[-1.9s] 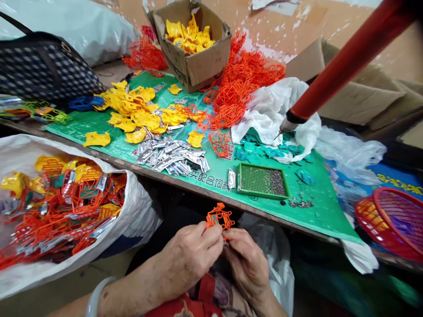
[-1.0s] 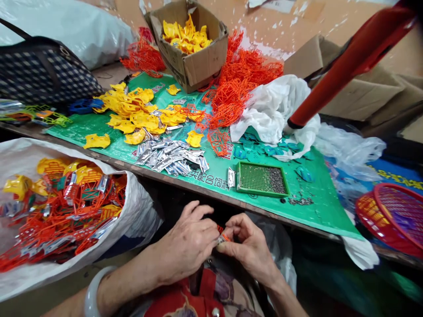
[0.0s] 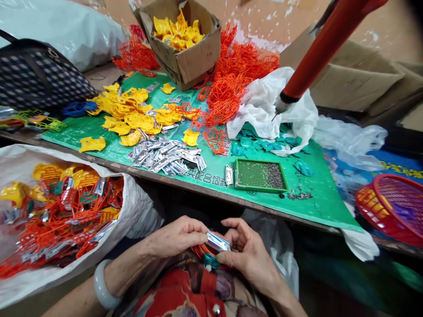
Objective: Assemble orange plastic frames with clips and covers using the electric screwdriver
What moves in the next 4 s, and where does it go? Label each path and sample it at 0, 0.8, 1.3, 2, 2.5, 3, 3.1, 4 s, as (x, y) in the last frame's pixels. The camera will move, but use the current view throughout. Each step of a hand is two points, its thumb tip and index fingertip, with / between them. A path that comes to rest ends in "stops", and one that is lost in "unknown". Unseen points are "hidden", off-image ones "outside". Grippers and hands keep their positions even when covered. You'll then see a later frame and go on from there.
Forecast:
orange plastic frame with teal cover: (210, 255) (217, 243) (217, 222) (219, 201) (220, 201) (224, 203) stops
red electric screwdriver: (321, 53) (321, 53) (321, 53) (307, 21) (281, 47) (307, 84) (308, 86) (302, 106)
silver clip: (218, 241) (220, 235) (222, 209) (219, 189) (220, 188) (225, 193) (224, 193) (224, 199)
left hand: (212, 240)/(208, 252) (210, 232)/(208, 252) (217, 204)/(212, 221) (214, 185)/(208, 203) (216, 184)/(218, 202) (222, 189)/(226, 203) (222, 189)/(226, 204) (222, 195)/(221, 213)
right hand: (216, 258)/(222, 227) (219, 245)/(223, 223) (224, 225)/(225, 201) (302, 29)/outside (233, 88)/(243, 78) (259, 132)/(271, 103) (259, 133)/(270, 106) (243, 149)/(252, 123)

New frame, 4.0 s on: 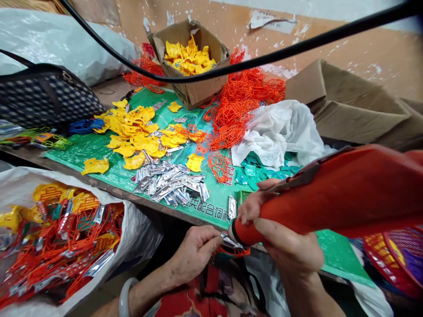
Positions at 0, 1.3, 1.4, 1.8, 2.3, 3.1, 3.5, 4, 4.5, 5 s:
orange plastic frame with teal cover: (231, 248) (232, 249) (233, 251) (231, 246) (221, 226) (214, 229) (214, 226) (205, 227) (182, 240) (178, 224)
red electric screwdriver: (324, 201) hidden hidden hidden hidden hidden (391, 158) (358, 97) stops
silver clip: (229, 240) (228, 243) (228, 246) (231, 252) (224, 236) (213, 212) (213, 211) (209, 216) hidden hidden
left hand: (227, 238)/(225, 257) (220, 247)/(227, 249) (218, 249)/(223, 253) (219, 255)/(222, 261) (216, 254)/(225, 254) (202, 215)/(204, 212) (203, 220)/(207, 212) (197, 214)/(202, 210) (187, 228)/(194, 211) (175, 221)/(178, 208)
right hand: (257, 218)/(265, 185) (307, 220)/(328, 190) (301, 214)/(324, 193) (297, 208)/(323, 185) (300, 207)/(327, 181) (289, 183)/(297, 179) (293, 183)/(334, 166) (214, 236)/(211, 211) (210, 196)/(208, 196) (203, 196)/(203, 191)

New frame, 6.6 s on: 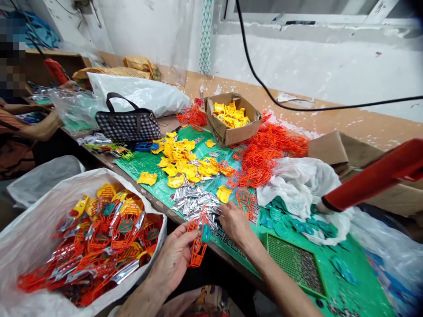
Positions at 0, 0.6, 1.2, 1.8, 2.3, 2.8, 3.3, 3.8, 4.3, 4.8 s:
orange plastic frame with teal cover: (200, 239) (207, 234) (224, 242) (237, 232) (251, 245) (254, 250) (253, 250) (254, 247) (258, 245) (259, 246)
silver clip: hidden hidden hidden hidden (263, 242) (265, 246) (265, 245) (254, 232) (260, 229) (262, 229)
silver clip: (217, 211) (223, 222) (233, 244) (244, 252) (260, 271) (263, 276) hidden hidden hidden hidden
left hand: (200, 230)/(199, 224) (209, 227)/(209, 220) (230, 231)/(233, 231) (243, 249)/(255, 249) (244, 269)/(266, 266) (245, 276)/(269, 274) (249, 277)/(266, 277) (250, 268)/(257, 263) (244, 258)/(253, 261) (247, 256)/(256, 265)
right hand: (224, 217)/(218, 214) (224, 225)/(224, 210) (236, 236)/(234, 235) (248, 249)/(245, 242) (261, 276)/(263, 269) (267, 286)/(270, 275) (263, 285)/(267, 273) (263, 274)/(255, 266) (266, 275)/(266, 263) (267, 275)/(265, 263)

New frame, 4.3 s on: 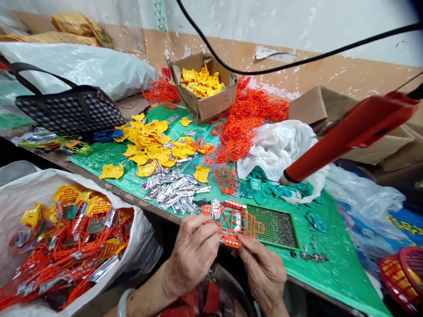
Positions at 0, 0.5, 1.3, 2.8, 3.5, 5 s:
orange plastic frame with teal cover: (230, 222) (230, 222) (232, 224) (225, 228) (216, 248) (221, 239)
red electric screwdriver: (347, 138) (347, 138) (347, 138) (347, 138) (329, 145) (310, 175)
silver clip: hidden hidden hidden (225, 235) (219, 231) (225, 222)
left hand: (214, 238)/(224, 239) (217, 236)/(225, 243) (221, 239)/(231, 241) (227, 238)/(231, 240) (223, 232)/(226, 231) (231, 225)/(232, 224)
right hand: (240, 247)/(236, 238) (241, 247)/(237, 238) (241, 250)/(236, 243) (319, 216)/(327, 204) (295, 151)/(307, 137) (269, 178)/(279, 174)

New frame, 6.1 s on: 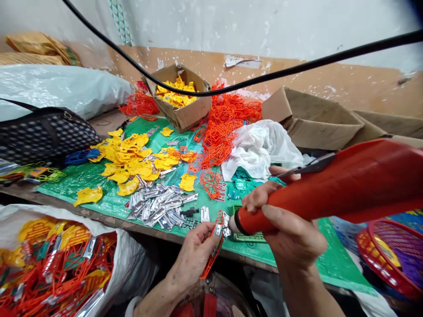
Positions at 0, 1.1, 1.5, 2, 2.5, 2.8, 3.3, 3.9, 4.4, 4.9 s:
orange plastic frame with teal cover: (213, 248) (214, 248) (213, 249) (212, 252) (221, 243) (221, 240) stops
red electric screwdriver: (327, 192) (319, 196) (318, 198) (318, 203) (314, 186) (304, 184) (301, 183) (298, 181) (338, 176) (322, 194)
left hand: (225, 235)/(227, 233) (227, 235)/(228, 233) (224, 236)/(227, 235) (224, 238)/(225, 235) (225, 231)/(224, 235) (224, 227)/(222, 231) (227, 227)/(222, 228) (227, 223)/(218, 230) (226, 222)/(223, 228) (227, 223)/(224, 228)
right hand: (262, 205)/(275, 175) (254, 211)/(261, 180) (248, 214)/(262, 181) (253, 218)/(267, 184) (274, 191)/(284, 188) (268, 189)/(275, 191) (268, 186)/(275, 188) (265, 186)/(272, 186) (283, 185)/(295, 177) (258, 215)/(276, 177)

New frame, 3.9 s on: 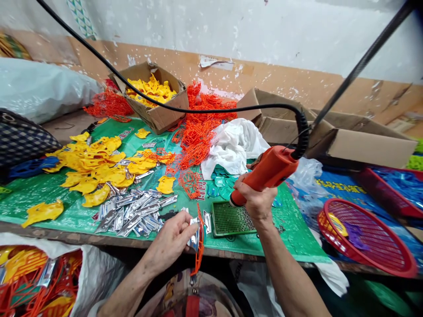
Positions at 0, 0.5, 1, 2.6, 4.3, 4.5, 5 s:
orange plastic frame with teal cover: (199, 240) (201, 239) (200, 240) (197, 240) (176, 285) (154, 295) (120, 263)
red electric screwdriver: (264, 174) (292, 167) (274, 184) (265, 196) (284, 136) (261, 140) hidden
silver clip: (194, 232) (198, 233) (196, 233) (193, 233) (165, 295) (145, 311) (109, 283)
left hand: (203, 222)/(195, 231) (203, 221)/(201, 228) (203, 222)/(201, 227) (200, 218)/(199, 224) (164, 302)/(173, 273) (147, 310)/(158, 279) (109, 285)/(118, 255)
right hand: (236, 182)/(243, 181) (248, 180)/(258, 171) (219, 210)/(234, 173) (200, 222)/(211, 189) (221, 197)/(243, 175) (182, 202)/(175, 191) (175, 193)/(173, 193)

